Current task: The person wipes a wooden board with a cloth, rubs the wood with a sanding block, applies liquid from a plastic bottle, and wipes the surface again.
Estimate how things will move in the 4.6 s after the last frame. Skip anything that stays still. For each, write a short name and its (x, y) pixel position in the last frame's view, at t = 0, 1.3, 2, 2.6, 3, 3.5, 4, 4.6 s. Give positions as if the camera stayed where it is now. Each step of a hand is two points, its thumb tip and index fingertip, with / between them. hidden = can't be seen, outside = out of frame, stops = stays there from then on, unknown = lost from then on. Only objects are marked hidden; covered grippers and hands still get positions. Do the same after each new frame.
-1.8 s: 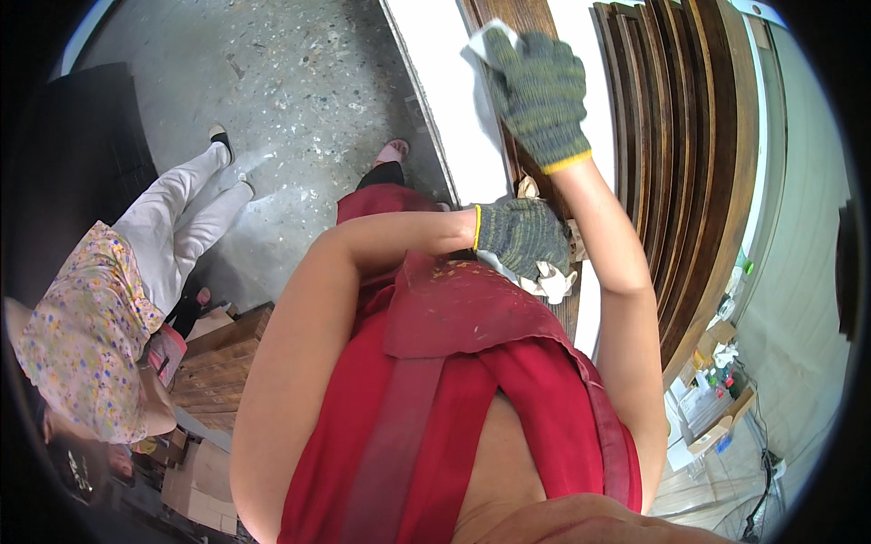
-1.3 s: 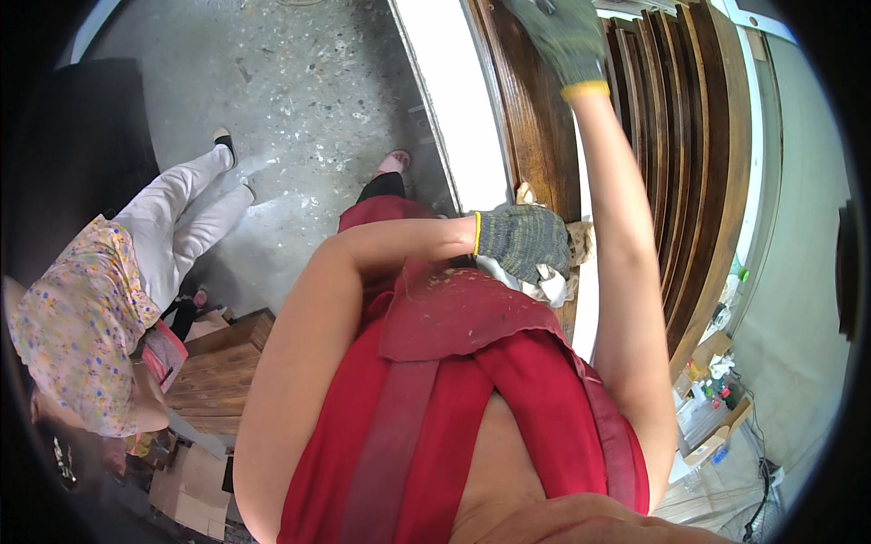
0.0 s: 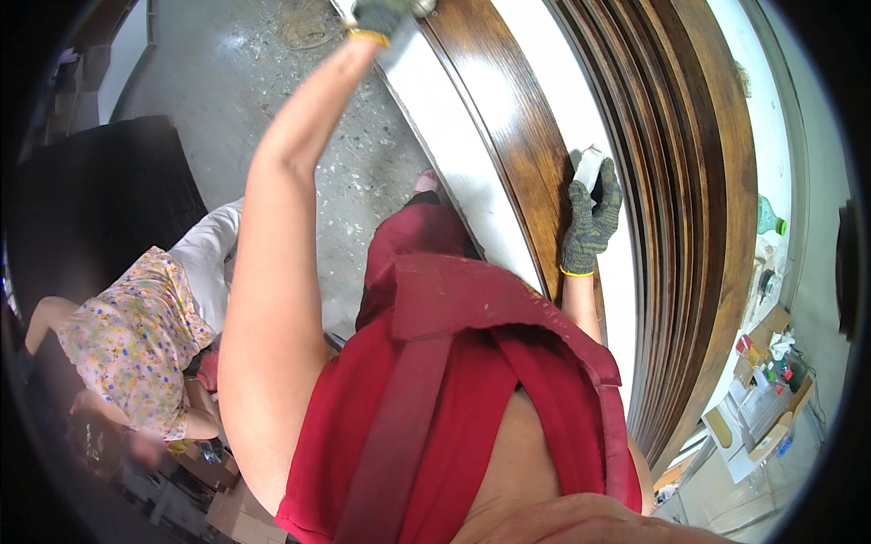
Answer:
stained cream cloth: (415, 7) (579, 178) (583, 209) (560, 193) (608, 323) (617, 351) (623, 403) (621, 410)
brown and white sanding block: (589, 169) (618, 196) (629, 209) (634, 363) (644, 365) (606, 414) (562, 422) (545, 427)
left hand: outside (550, 222)/(582, 202) (555, 262)/(586, 237) (519, 209)/(578, 197) (569, 331)/(622, 331) (580, 356)/(623, 360) (595, 396)/(609, 415) (593, 401)/(605, 420)
right hand: (572, 183)/(606, 163) (603, 211)/(631, 195) (615, 223)/(639, 207) (622, 363)/(635, 364) (633, 365)/(646, 368) (595, 419)/(603, 412) (554, 426)/(559, 421) (541, 434)/(544, 425)

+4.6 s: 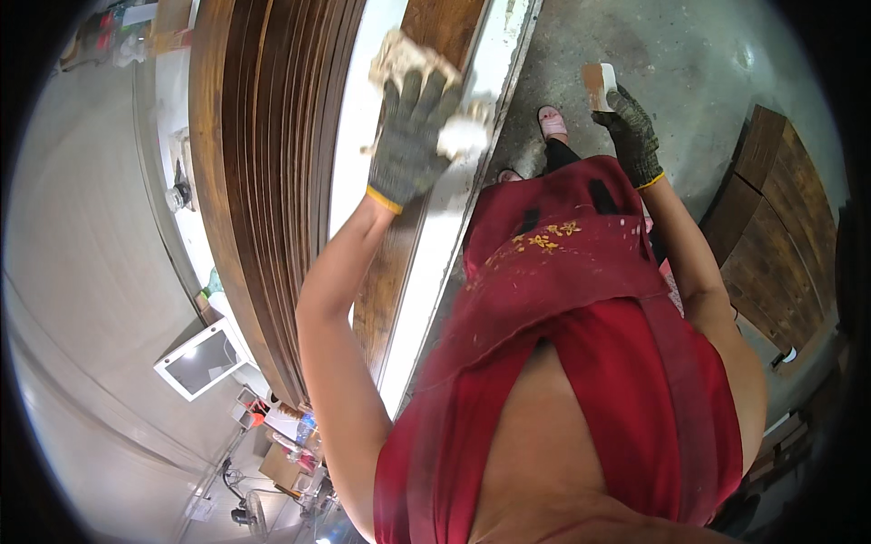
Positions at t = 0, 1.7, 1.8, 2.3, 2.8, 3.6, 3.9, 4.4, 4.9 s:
stained cream cloth: (422, 82) (473, 48) (511, 42) (394, 187) (394, 156) (376, 160) (382, 152) (469, 19) (399, 90)
brown and white sanding block: (600, 87) (598, 95) (611, 93) (604, 98) (476, 111) (355, 219) (326, 223) (345, 212) (344, 227)
left hand: (458, 148)/(460, 89) (501, 119)/(511, 65) (515, 71)/(520, 16) (415, 220)/(397, 183) (409, 171)/(339, 159) (399, 221)/(349, 205) (370, 216)/(340, 216) (364, 210)/(329, 207) (386, 234)/(356, 232)
right hand: (614, 96)/(603, 81) (618, 105)/(604, 100) (628, 102)/(613, 98) (623, 107)/(610, 99) (505, 142)/(496, 93) (428, 176)/(406, 153) (414, 183)/(379, 154) (499, 27)/outside (390, 109)/(367, 76)

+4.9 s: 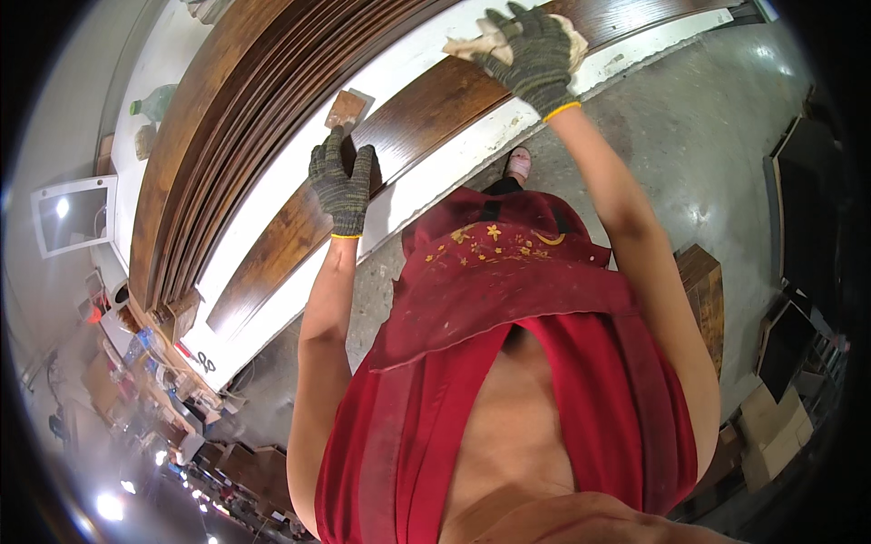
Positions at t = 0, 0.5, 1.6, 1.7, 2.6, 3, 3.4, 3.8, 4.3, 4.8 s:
stained cream cloth: (504, 45) (559, 37) (511, 44) (511, 43) (501, 45) (515, 52) (625, 139) (588, 98) (564, 53) (538, 68)
green plastic bottle: (155, 103) (155, 103) (155, 103) (155, 103) (88, 143) (349, 108) (415, 105) (410, 103) (513, 168) (513, 185)
left hand: (369, 151)/(340, 132) (348, 158)/(326, 144) (164, 84)/(139, 91) (173, 86)/(155, 87) (48, 188)/(35, 172) (284, 100)/(252, 59) (438, 119)/(362, 56) (446, 129)/(395, 82) (523, 212)/(524, 142) (515, 192)/(529, 174)
right hand: (482, 51)/(492, 17) (584, 35)/(561, 21) (514, 44)/(552, 13) (512, 50)/(541, 20) (496, 59)/(521, 22) (522, 58)/(542, 26) (646, 145)/(630, 118) (608, 112)/(588, 89) (560, 69)/(553, 48) (546, 96)/(547, 65)

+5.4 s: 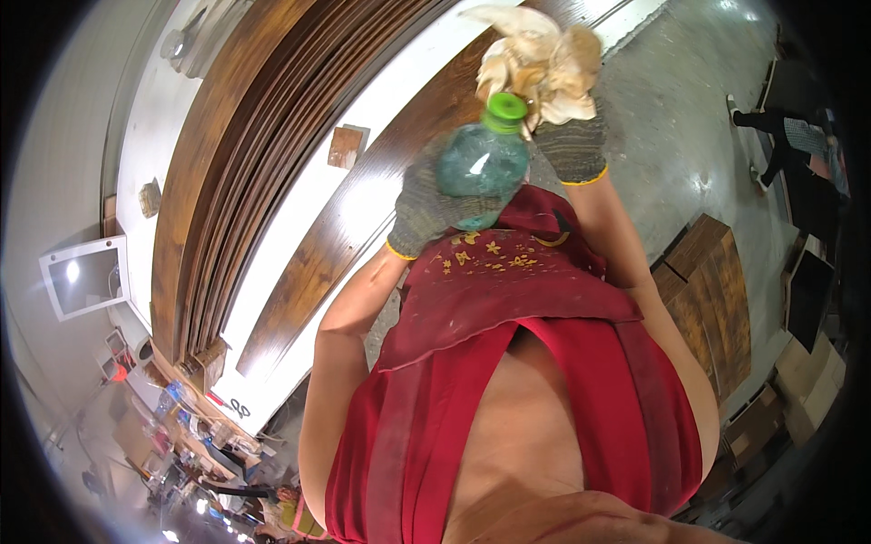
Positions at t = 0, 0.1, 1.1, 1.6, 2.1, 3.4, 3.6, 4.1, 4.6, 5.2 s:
stained cream cloth: (539, 68) (541, 64) (515, 49) (439, 108) (431, 97) (528, 14) (529, 14) stops
green plastic bottle: (483, 160) (428, 167) (354, 220) (352, 217) (354, 215) (243, 250) (135, 251) (162, 135) (170, 124) (170, 124)
left hand: (497, 203)/(467, 137) (455, 199)/(411, 149) (402, 219)/(333, 183) (399, 212)/(327, 179) (399, 206)/(327, 175) (199, 287)/(181, 252) (99, 287)/(89, 257) (134, 124)/(128, 133) (142, 132)/(128, 130) (366, 156)/(339, 123)
right hand: (546, 82)/(520, 66) (550, 76)/(526, 54) (522, 63)/(519, 52) (455, 102)/(444, 82) (495, 75)/(442, 51) (541, 21)/outside (545, 20)/outside stops

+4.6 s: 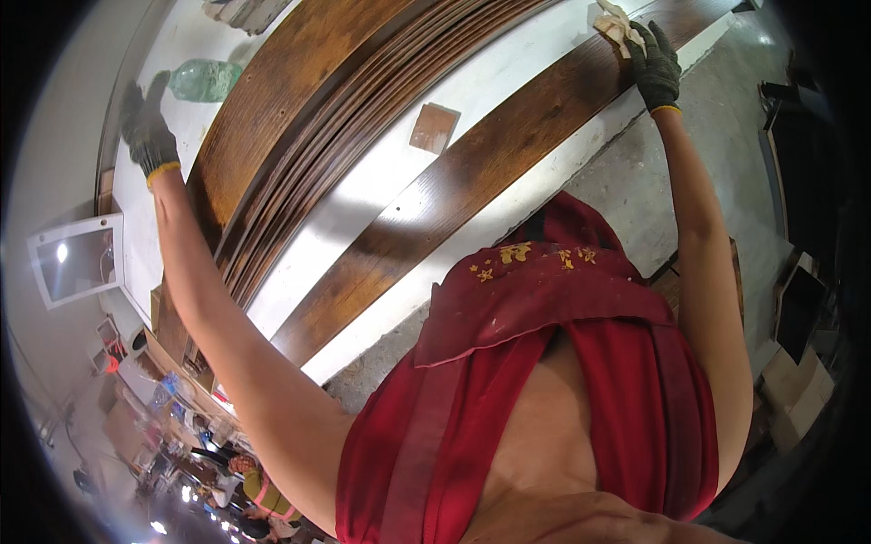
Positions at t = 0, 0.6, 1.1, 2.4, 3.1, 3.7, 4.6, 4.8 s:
stained cream cloth: (616, 27) (615, 25) (614, 26) (554, 73) (655, 21) outside outside outside
brown and white sanding block: (434, 128) (437, 121) (419, 132) (477, 111) (607, 6) (622, 4) stops
left hand: (165, 83)/(146, 81) (440, 141)/(414, 101) (405, 150)/(414, 128) (483, 127)/(445, 97) (605, 29)/outside (609, 35)/(627, 9) (615, 34)/(623, 9) (617, 35)/(625, 9)
right hand: (631, 41)/(637, 22) (627, 38)/(634, 20) (627, 37)/(634, 20) (563, 79)/(564, 50) (663, 30)/(657, 9) outside outside outside

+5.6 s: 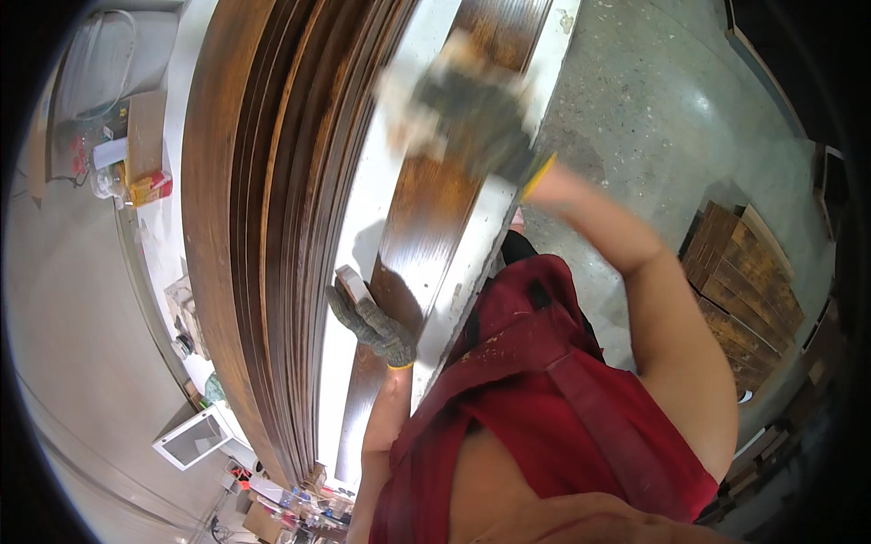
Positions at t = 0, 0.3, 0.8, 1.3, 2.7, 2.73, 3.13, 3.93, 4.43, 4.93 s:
stained cream cloth: (429, 102) (409, 245) (379, 337) (419, 215) (466, 394) (465, 395) (468, 391) (438, 393) (451, 385) (381, 376)
brown and white sanding block: (352, 286) (331, 331) (329, 371) (326, 398) (422, 373) (422, 375) (447, 360) (417, 359) (431, 349) (359, 357)
long dark wooden board: (403, 286) (403, 286) (403, 286) (403, 286) (403, 286) (403, 286) (402, 290) (387, 329) (402, 337) (384, 371)
left hand: (370, 305)/(344, 290) (355, 338)/(324, 337) (337, 383)/(317, 373) (337, 404)/(317, 402) (431, 398)/(382, 372) (431, 400)/(382, 372) (400, 379)/(348, 356) (368, 394)/(352, 381) (408, 388)/(391, 369) (405, 376)/(363, 371)
right hand: (430, 130)/(412, 95) (436, 248)/(410, 219) (387, 348)/(363, 334) (412, 228)/(400, 216) (446, 382)/(432, 353) (444, 383)/(431, 354) (458, 377)/(445, 355) (429, 384)/(414, 343) (439, 375)/(427, 337) (374, 374)/(349, 340)

